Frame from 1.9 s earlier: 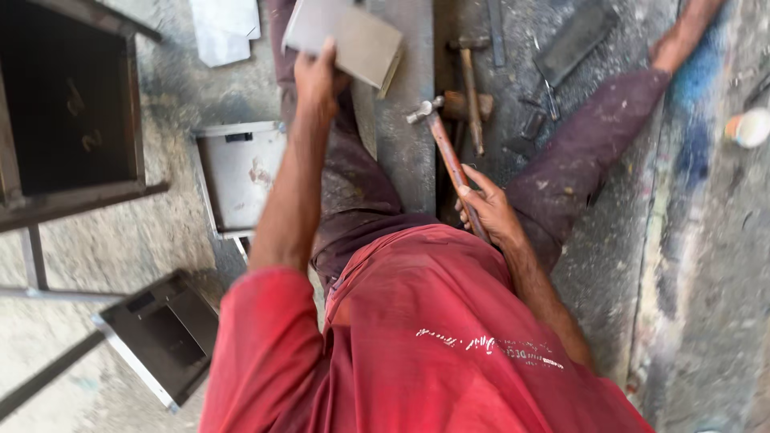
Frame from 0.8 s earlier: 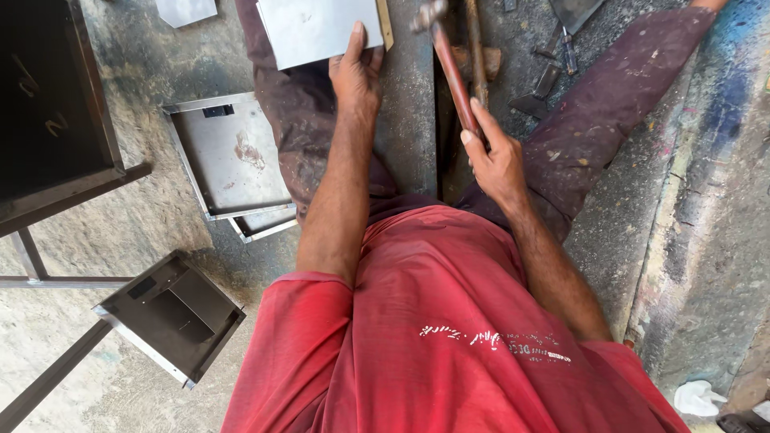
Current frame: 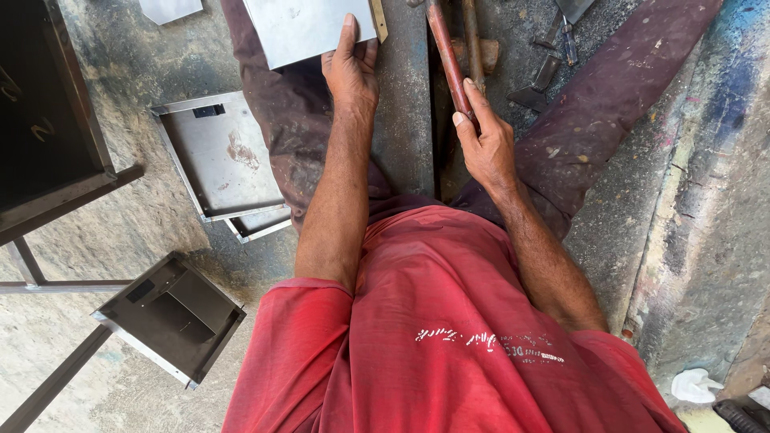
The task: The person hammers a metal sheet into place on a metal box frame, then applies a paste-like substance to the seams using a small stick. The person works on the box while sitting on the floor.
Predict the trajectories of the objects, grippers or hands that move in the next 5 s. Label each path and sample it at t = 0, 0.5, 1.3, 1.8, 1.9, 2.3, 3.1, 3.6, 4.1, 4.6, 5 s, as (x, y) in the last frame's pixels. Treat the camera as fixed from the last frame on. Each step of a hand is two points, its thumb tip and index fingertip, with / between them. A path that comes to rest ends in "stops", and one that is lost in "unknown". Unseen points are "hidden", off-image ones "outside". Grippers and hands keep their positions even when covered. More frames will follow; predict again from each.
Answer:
folded sheet metal pocket: (313, 24) (312, 23) (311, 15) (309, 7) (310, 6) outside (397, 98) (395, 99) (390, 85) stops
red-handled ball-peen hammer: (448, 58) (441, 54) (408, 14) (417, 47) (421, 55) (451, 75) (483, 74) stops
left hand: (345, 13)/(344, 9) (344, 12)/(342, 11) (353, 4)/(352, 4) outside outside outside (363, 85)/(388, 60) (362, 96)/(371, 71) (303, 160)/(298, 151) (333, 142)/(331, 139) (227, 81)/(227, 73)
right hand: (458, 115)/(469, 78) (454, 113)/(464, 76) (427, 74)/(431, 34) (436, 99)/(438, 63) (439, 113)/(442, 78) (464, 126)/(474, 93) (484, 98)/(497, 73) (444, 104)/(448, 84) (476, 83)/(488, 57) (480, 61)/(496, 33) (476, 59)/(489, 33)

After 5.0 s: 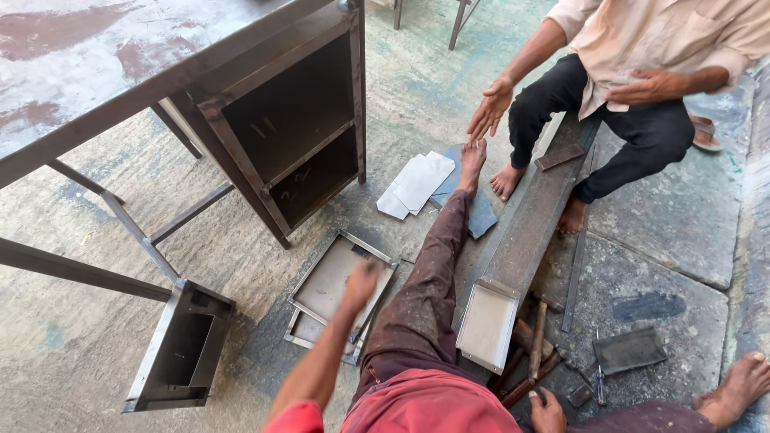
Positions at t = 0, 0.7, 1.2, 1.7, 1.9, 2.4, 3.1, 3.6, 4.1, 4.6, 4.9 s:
metal tray panel with black latch: (340, 278) (340, 278) (340, 278) (340, 278) (340, 281) (338, 278) (344, 257) (397, 259) (421, 255) (444, 263) (445, 279)
right hand: (525, 376)/(539, 369) (535, 392)/(542, 387) (542, 404)/(549, 397) outside/(564, 425) outside/(564, 429) outside (567, 402)/(573, 392) (567, 361)/(570, 346) (500, 391)/(516, 349) (580, 342)/(571, 326) (536, 344)/(519, 333)

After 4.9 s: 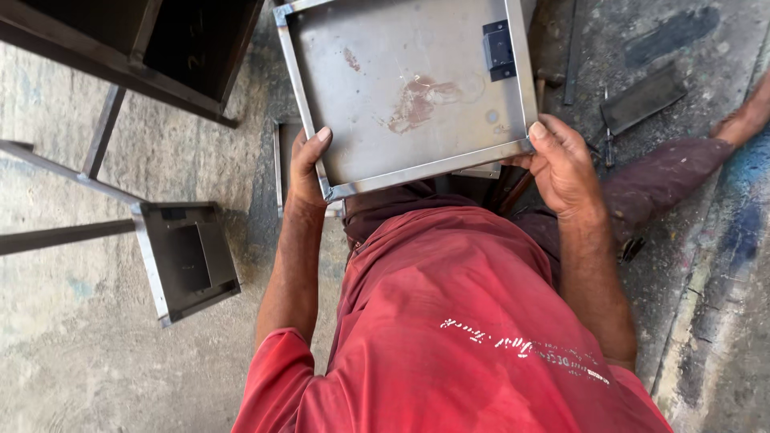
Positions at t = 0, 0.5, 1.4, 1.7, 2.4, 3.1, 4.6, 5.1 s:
folded sheet metal pocket: (481, 171) (496, 149) (517, 117) (619, 119) (428, 175) (402, 187) (400, 180) (404, 193)
metal tray panel with black latch: (405, 89) (397, 124) (389, 149) (388, 154) (408, 136) (412, 138) stops
left hand: (322, 134)/(336, 116) (325, 175)/(333, 161) (317, 198)/(327, 185) (324, 203)/(336, 188) (325, 188)/(347, 184) (340, 188)/(350, 181) stops
right hand: (539, 127)/(518, 121) (529, 166)/(511, 162) (534, 174)/(532, 174) (654, 176)/(663, 157) (500, 170)/(483, 167) (472, 198)/(473, 177) (472, 207)/(471, 182) (473, 156)/(463, 132)

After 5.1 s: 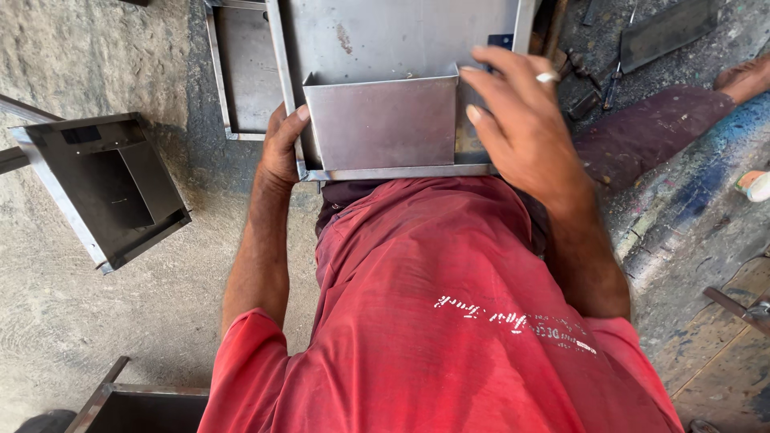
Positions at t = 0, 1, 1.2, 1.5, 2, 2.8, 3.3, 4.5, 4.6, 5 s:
folded sheet metal pocket: (383, 123) (395, 118) (399, 115) (390, 123) (367, 124) (363, 122) (364, 120) (392, 114) (395, 112) (401, 107)
metal tray panel with black latch: (399, 66) (410, 64) (412, 61) (390, 64) (367, 67) (363, 65) (365, 64) (401, 62) (404, 58) (410, 54)
left hand: (305, 110)/(317, 94) (313, 106)/(316, 71) (311, 103)/(318, 68) (301, 108)/(308, 73) (279, 115)/(282, 83) (279, 113)/(278, 80) (276, 114)/(269, 74) (285, 84)/(266, 36) (286, 83)/(269, 35) (295, 80)/(275, 31)
right hand: (481, 108)/(474, 73) (488, 96)/(523, 39) (479, 105)/(514, 43) (466, 120)/(510, 52) (441, 130)/(494, 61) (437, 134)/(492, 61) (464, 112)/(492, 63) (485, 104)/(504, 55) (488, 102)/(507, 54) (494, 99)/(515, 50)

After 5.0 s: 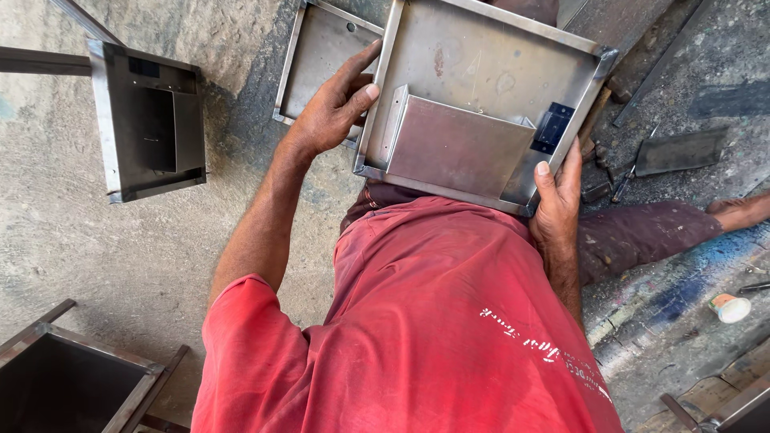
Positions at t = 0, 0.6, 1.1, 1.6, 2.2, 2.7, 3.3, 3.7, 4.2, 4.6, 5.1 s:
folded sheet metal pocket: (457, 144) (456, 150) (429, 150) (426, 147) (414, 146) (411, 145) (421, 148) (426, 150) (427, 147) (424, 144) (408, 151)
metal tray panel with black latch: (481, 102) (481, 107) (448, 103) (445, 101) (434, 99) (431, 98) (443, 101) (447, 104) (443, 102) (440, 104) (436, 110)
left hand: (377, 89)/(372, 43) (375, 98)/(367, 48) (350, 114)/(363, 87) (347, 113)/(362, 91) (346, 113)/(361, 91) (343, 113)/(358, 92) (344, 115)/(340, 63) (349, 108)/(337, 52) (426, 180)/(439, 167) (434, 191)/(447, 180) (434, 21)/outside
right hand: (541, 164)/(568, 129) (536, 166)/(565, 131) (499, 183)/(549, 134) (486, 187)/(545, 133) unknown

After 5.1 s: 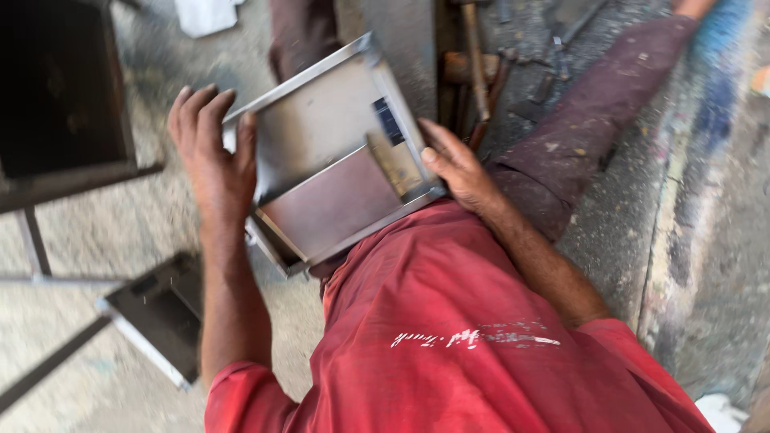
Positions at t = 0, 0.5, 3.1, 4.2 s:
folded sheet metal pocket: (331, 202) (312, 209) (264, 232) (338, 212)
metal tray panel with black latch: (325, 156) (302, 170) (248, 187) (321, 162)
small paper cup of paste: (763, 81) (763, 81) hidden (414, 89)
left hand: (250, 117)/(231, 95) (269, 103)/(257, 83) (188, 125)/(178, 116) (296, 103)/(281, 88)
right hand: (427, 151)/(421, 121) (461, 142)/(456, 133) unknown

